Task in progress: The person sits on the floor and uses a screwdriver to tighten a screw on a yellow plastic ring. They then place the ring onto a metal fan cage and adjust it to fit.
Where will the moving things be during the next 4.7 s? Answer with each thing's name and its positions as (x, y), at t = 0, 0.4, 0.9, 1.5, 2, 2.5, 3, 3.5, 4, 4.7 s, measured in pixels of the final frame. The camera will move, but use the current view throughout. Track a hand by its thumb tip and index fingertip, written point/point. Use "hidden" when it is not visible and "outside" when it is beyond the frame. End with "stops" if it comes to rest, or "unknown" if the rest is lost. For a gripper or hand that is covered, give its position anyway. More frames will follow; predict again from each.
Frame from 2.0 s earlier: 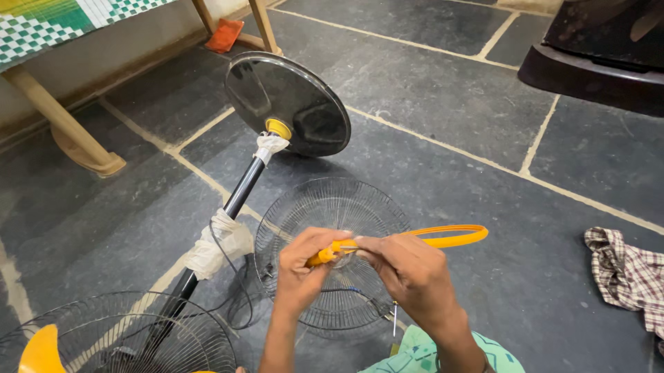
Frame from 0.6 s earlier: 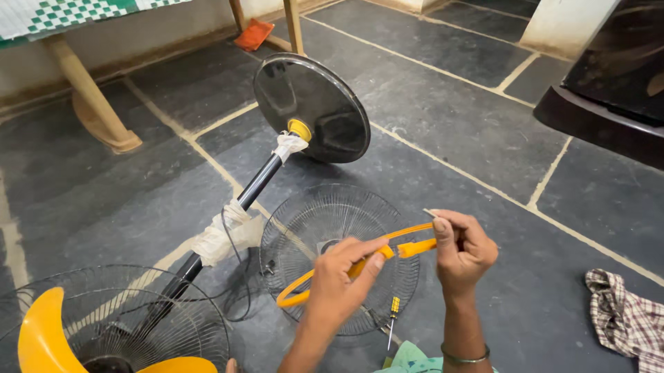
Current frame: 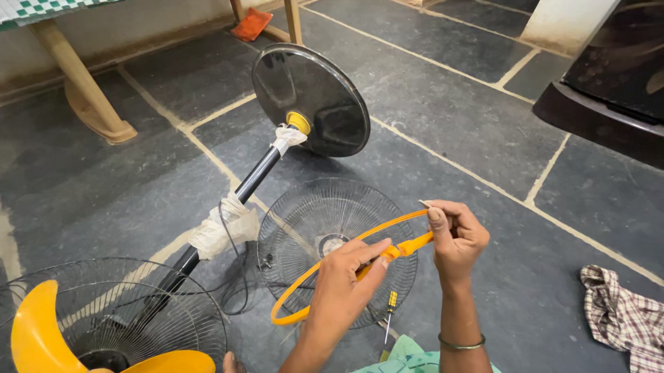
yellow plastic ring: (392, 252) (391, 253) (386, 253) (390, 252) (365, 244) (364, 243) (368, 242) (370, 246) (371, 250) (377, 251)
small metal screw: (424, 203) (424, 203) (404, 215) (393, 217) (374, 239) (372, 243) (375, 244) (378, 245) (377, 251) hidden
left hand: (384, 262)/(386, 239) (383, 263)/(387, 240) (362, 263)/(379, 237) (376, 262)/(380, 238) (354, 245)/(359, 233) (358, 247)/(362, 233) (366, 248)/(363, 234) (366, 253)/(365, 235) (363, 259)/(370, 232) (364, 259)/(366, 243)
right hand: (431, 209)/(431, 205) (430, 208)/(430, 204) (410, 222)/(420, 217) (399, 228)/(406, 222) (384, 249)/(388, 240) (380, 249)/(386, 242) (376, 247)/(385, 241) (385, 252)/(393, 242) (381, 256)/(394, 249) (383, 256)/(396, 248)

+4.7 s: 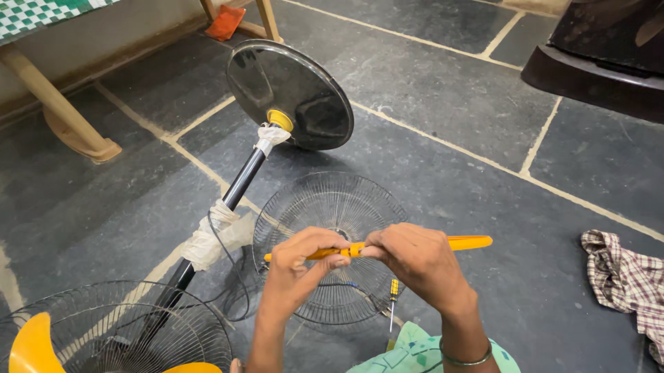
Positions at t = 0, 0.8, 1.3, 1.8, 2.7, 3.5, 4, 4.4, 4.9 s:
yellow plastic ring: (356, 250) (359, 246) (360, 253) (364, 245) (367, 246) (346, 208) (357, 247) (350, 243) (339, 259)
left hand: (344, 259)/(344, 242) (350, 255)/(342, 243) (354, 261)/(349, 248) (359, 253)/(351, 242) (362, 252)/(353, 239) (325, 238)/(334, 220) (349, 248)/(350, 209) (347, 249)/(353, 211) (319, 230)/(327, 212)
right hand: (362, 254)/(374, 244) (373, 253)/(370, 239) (375, 257)/(375, 247) (379, 249)/(376, 239) (379, 249)/(383, 241) (347, 243)/(354, 204) (366, 264)/(362, 230) (361, 253)/(367, 210) (393, 206)/(398, 192)

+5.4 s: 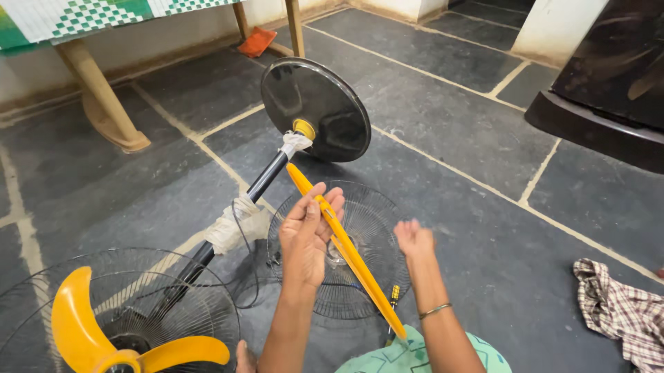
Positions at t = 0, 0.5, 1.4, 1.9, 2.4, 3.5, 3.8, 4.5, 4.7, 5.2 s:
yellow plastic ring: (348, 251) (356, 224) (364, 219) (362, 220) (361, 218) (361, 218) (363, 219) stops
small metal screw: (331, 212) (347, 209) (382, 221) (381, 221) (380, 220) (382, 222) (384, 223) stops
left hand: (313, 204)/(322, 188) (341, 211)/(334, 186) (366, 227)/(364, 208) (366, 227)/(364, 209) (364, 226)/(361, 208) (365, 226)/(362, 209) (367, 228)/(365, 211) stops
right hand: (412, 224)/(411, 215) (408, 201)/(403, 191) (394, 228)/(397, 219) (388, 225)/(393, 215) (385, 226)/(394, 218) (386, 229)/(393, 222) (388, 231)/(398, 221) (391, 234)/(400, 227) (391, 232)/(400, 219) (390, 233)/(401, 226)

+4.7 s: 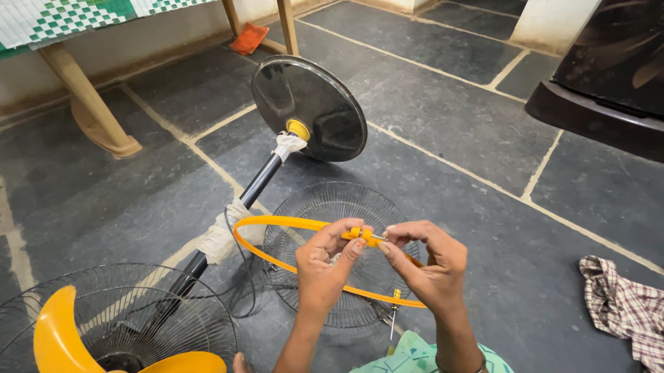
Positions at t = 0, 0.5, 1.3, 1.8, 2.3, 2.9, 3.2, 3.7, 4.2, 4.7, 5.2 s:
right hand: (384, 245)/(393, 231) (383, 246)/(394, 238) (381, 242)/(391, 235) (382, 243)/(391, 238) (382, 246)/(392, 236) (383, 253)/(390, 243) (386, 251)/(392, 241) (386, 250)/(392, 243) (387, 253)/(392, 244) (385, 253)/(389, 246) (383, 249)/(386, 244)

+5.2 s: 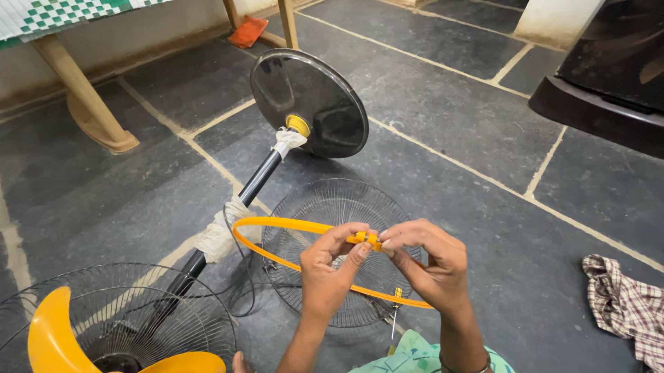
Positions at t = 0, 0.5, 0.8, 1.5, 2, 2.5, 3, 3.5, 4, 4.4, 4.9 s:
yellow plastic ring: (360, 237) (360, 237) (358, 235) (336, 226) (337, 229) (333, 233) (329, 233) (328, 233) (327, 232) (324, 231) (321, 238)
small metal screw: (381, 241) (379, 241) (379, 239) (358, 227) (360, 228) (358, 230) (352, 231) (352, 231) (350, 231) (346, 230) (343, 236)
left hand: (367, 245)/(364, 227) (366, 244)/(364, 228) (366, 244)/(362, 228) (343, 232)/(339, 217) (345, 233)/(339, 217) (343, 237)/(337, 220) (338, 238)/(332, 221) (338, 237)/(331, 219) (335, 237)/(329, 220) (332, 237)/(326, 220) (329, 244)/(323, 228)
right hand: (386, 248)/(389, 244) (384, 249)/(388, 244) (384, 247)/(388, 237) (376, 246)/(393, 247) (351, 320)/(345, 311) (358, 327)/(360, 326) (370, 342)/(375, 341) (370, 345)/(376, 343) (370, 339)/(367, 336) (358, 349)/(361, 348) (381, 246)/(373, 242)

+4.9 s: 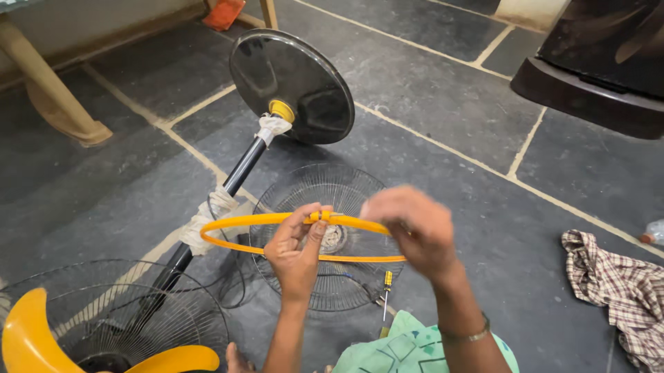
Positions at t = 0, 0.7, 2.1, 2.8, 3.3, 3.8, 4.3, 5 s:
yellow plastic ring: (314, 217) (334, 218) (338, 220) (342, 221) (344, 223) stops
small metal screw: (337, 213) (357, 215) (361, 217) (364, 219) (368, 221) stops
left hand: (323, 222)/(316, 206) (341, 223)/(332, 205) (346, 224)/(340, 210) (348, 226)/(343, 212) (352, 226)/(347, 213) stops

